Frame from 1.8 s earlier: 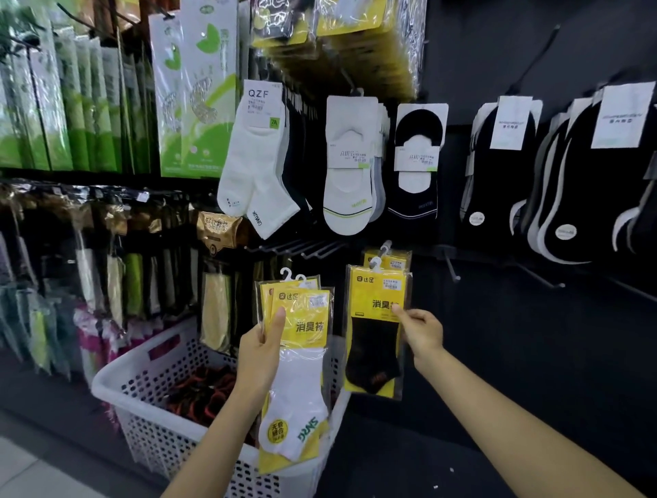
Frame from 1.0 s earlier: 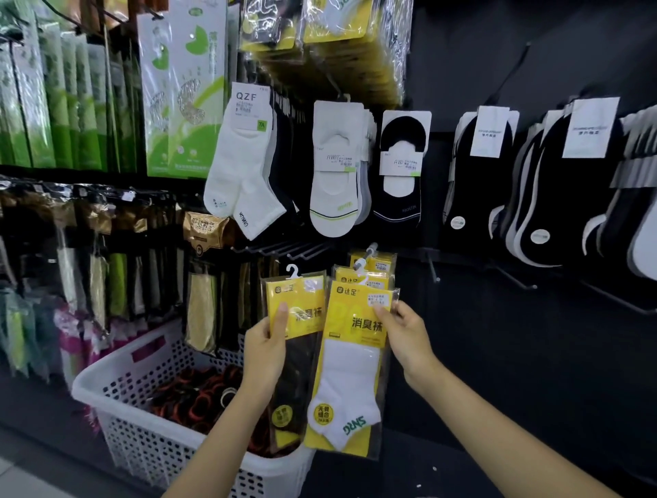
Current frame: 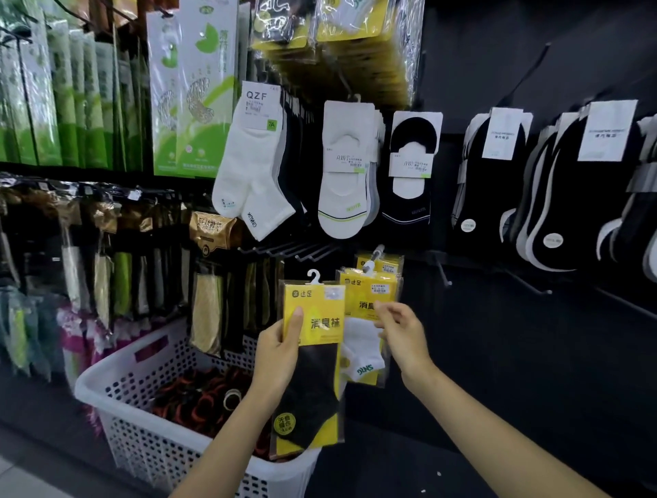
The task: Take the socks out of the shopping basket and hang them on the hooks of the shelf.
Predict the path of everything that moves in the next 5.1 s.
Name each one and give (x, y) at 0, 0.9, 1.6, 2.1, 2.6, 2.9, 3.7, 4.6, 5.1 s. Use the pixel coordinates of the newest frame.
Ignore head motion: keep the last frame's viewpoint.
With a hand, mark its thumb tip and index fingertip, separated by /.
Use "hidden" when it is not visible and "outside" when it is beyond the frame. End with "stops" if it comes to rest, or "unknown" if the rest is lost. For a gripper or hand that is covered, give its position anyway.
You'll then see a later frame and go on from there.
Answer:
black socks in yellow pack: (310, 368) (364, 345) (371, 317) (362, 302) stops
black socks in yellow pack: hidden hidden hidden outside outside outside outside (425, 417) (410, 388)
black socks with red logo in yellow pack: hidden hidden hidden hidden hidden hidden outside outside (322, 439)
left hand: (299, 309)/(314, 333) (341, 312)/(337, 296) (357, 311)/(346, 300) outside outside outside outside (404, 456)/(399, 460) (324, 391)/(326, 394)
right hand: (375, 303)/(375, 306) (378, 290)/(373, 299) (401, 313)/(401, 315) outside outside outside outside (436, 370)/(441, 371) (430, 338)/(430, 327)

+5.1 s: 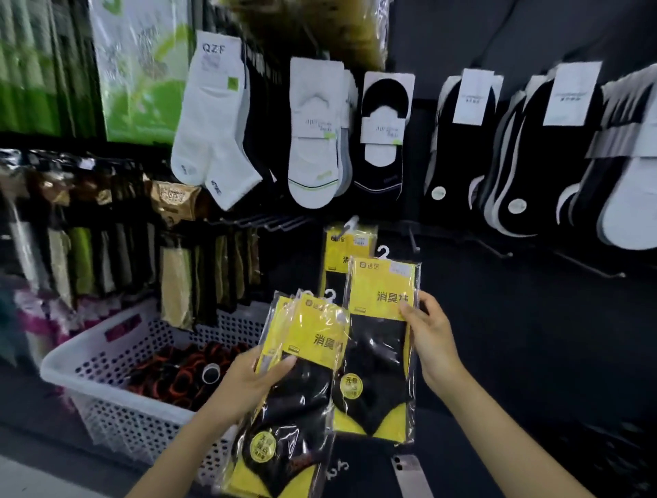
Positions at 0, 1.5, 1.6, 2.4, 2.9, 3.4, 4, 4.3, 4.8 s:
black socks in yellow pack: (378, 349) (348, 255) (348, 255) hidden hidden hidden hidden hidden hidden
black socks with red logo in yellow pack: (293, 400) (316, 356) (334, 352) (335, 300) (344, 257) hidden hidden hidden hidden
black socks with red logo in yellow pack: hidden (288, 302) (286, 348) (259, 330) (308, 347) (338, 323) (338, 295) (339, 251) hidden
grey socks in yellow pack: hidden (270, 303) (265, 301) (224, 283) (275, 298) (257, 323) (264, 336) (311, 343) (334, 320)
left hand: (295, 357)/(298, 359) (302, 322)/(297, 318) (289, 312)/(293, 312) (244, 286)/(246, 295) (299, 308)/(296, 302) (243, 280)/(232, 308) (256, 294)/(264, 310) (310, 301)/(321, 299) (314, 282)/(308, 261)
right hand: (398, 302)/(398, 292) (340, 303)/(342, 310) (351, 299)/(353, 303) (357, 280)/(360, 289) (335, 289)/(330, 288) (352, 263)/(348, 262) (360, 285)/(364, 291) (338, 285)/(332, 283) (346, 262)/(342, 263)

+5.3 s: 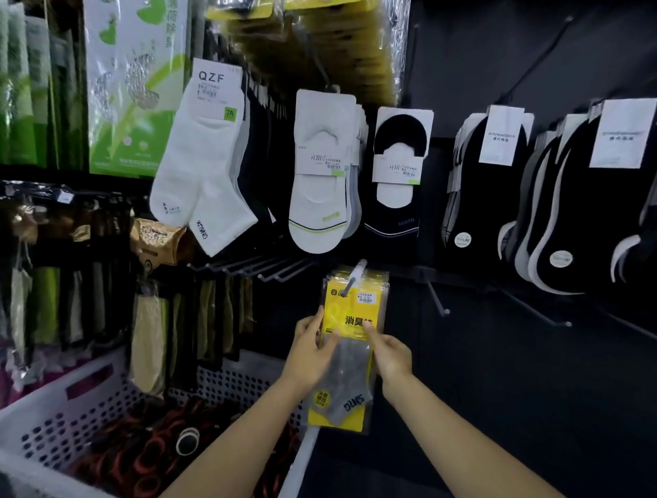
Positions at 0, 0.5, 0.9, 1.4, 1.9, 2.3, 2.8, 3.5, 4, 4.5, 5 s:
black socks in yellow pack: hidden hidden outside outside outside outside outside (374, 488) (350, 410) (341, 365) (354, 309)
grey socks in yellow pack: hidden hidden hidden hidden hidden hidden outside (280, 482) (215, 402) (235, 416) (321, 449)
black socks in yellow pack: hidden hidden hidden hidden hidden hidden hidden hidden (180, 320) (208, 325) (279, 342)
left hand: (336, 328)/(320, 300) (349, 485)/(336, 451) outside outside outside outside outside (262, 423)/(238, 475) (200, 342)/(166, 391) (227, 352)/(189, 397) (294, 372)/(295, 380)
right hand: (364, 322)/(364, 341) (424, 489)/(421, 484) outside outside outside outside outside (397, 397)/(383, 393) (366, 336)/(356, 337) (375, 343)/(377, 346) (355, 366)/(349, 358)

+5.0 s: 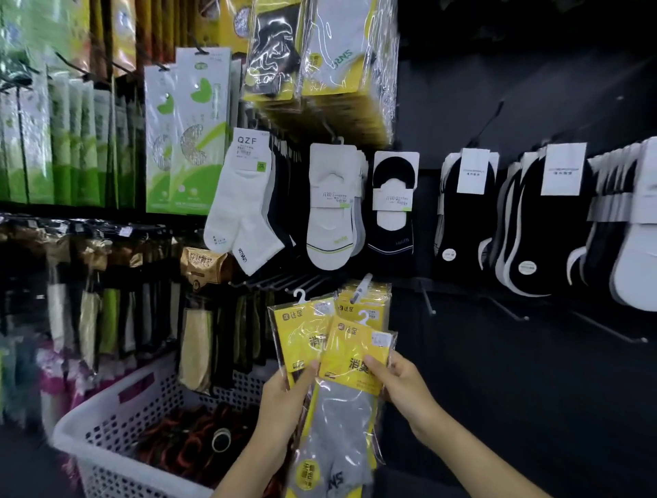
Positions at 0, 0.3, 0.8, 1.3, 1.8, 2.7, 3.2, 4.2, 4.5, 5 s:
grey socks in yellow pack: (341, 416) (370, 400) (356, 371) (368, 335) hidden hidden hidden hidden hidden hidden
black socks in yellow pack: (302, 344) (289, 380) (272, 376) (326, 392) (371, 397) (356, 363) (351, 358) stops
left hand: (318, 360)/(318, 368) (275, 343)/(273, 358) (261, 338)/(262, 365) (317, 355)/(324, 359) (347, 359)/(339, 343) (347, 370)/(334, 356) outside outside outside outside
right hand: (364, 356)/(359, 351) (382, 334)/(376, 327) (366, 329)/(367, 344) (356, 337)/(353, 341) (385, 345)/(381, 351) (393, 378)/(391, 378) outside outside outside outside

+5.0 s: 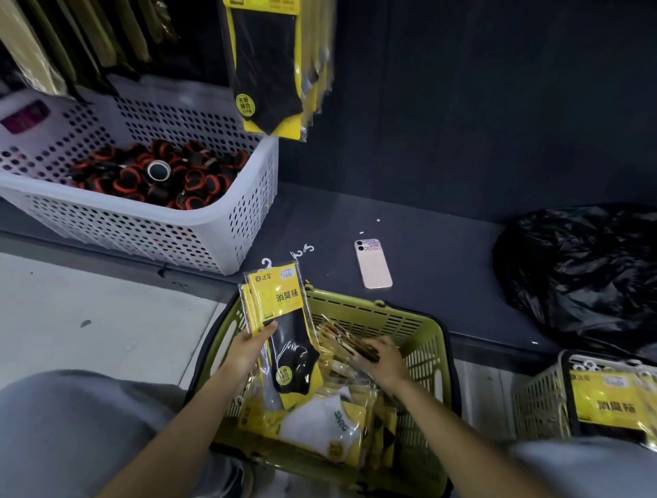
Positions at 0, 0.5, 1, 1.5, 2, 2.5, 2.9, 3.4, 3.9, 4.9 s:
black socks in yellow pack: (284, 334) (273, 311) (181, 84) outside outside (184, 40) (250, 53) (251, 38) hidden hidden
grey socks in yellow pack: (259, 365) (248, 336) (119, 72) outside outside (114, 2) (81, 40) (94, 35) (246, 60) (262, 75)
black socks with red logo in yellow pack: (351, 344) (361, 316) (358, 165) (269, 58) (260, 40) hidden hidden hidden hidden hidden
left hand: (275, 321)/(270, 326) (264, 300)/(262, 297) (160, 64)/(165, 89) outside outside outside/(168, 3) outside/(7, 2) outside/(32, 6) outside (276, 211)/(271, 197)
right hand: (353, 355)/(360, 340) (370, 305)/(364, 308) (378, 115)/(367, 117) outside outside/(292, 3) outside outside (295, 10)/(314, 21) outside (345, 230)/(346, 226)

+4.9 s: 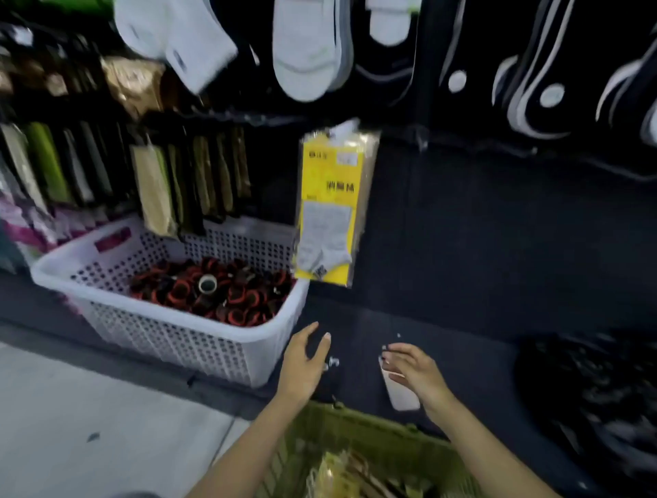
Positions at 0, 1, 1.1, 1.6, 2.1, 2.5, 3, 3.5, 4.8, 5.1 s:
white socks in yellow pack: hidden outside outside (377, 448) (416, 366) (431, 320) (433, 249) (417, 229) hidden hidden
black socks with red logo in yellow pack: hidden hidden hidden hidden hidden (374, 309) (321, 229) (330, 232) (407, 234) (406, 220)
white socks in yellow pack: hidden hidden hidden hidden hidden (353, 322) (284, 236) (292, 244) (324, 228) (341, 241)
left hand: (327, 336)/(320, 321) outside outside (341, 424)/(280, 398) (389, 323)/(400, 322) (380, 250)/(381, 262) (303, 163)/(304, 190) (312, 167)/(321, 181) (309, 163)/(318, 186) (332, 175)/(342, 195)
right hand: (385, 355)/(385, 351) outside outside (416, 472)/(406, 464) (450, 344)/(444, 323) (455, 271)/(448, 271) (450, 194)/(442, 209) (449, 199)/(452, 199) (432, 176)/(432, 185) (454, 206)/(452, 213)

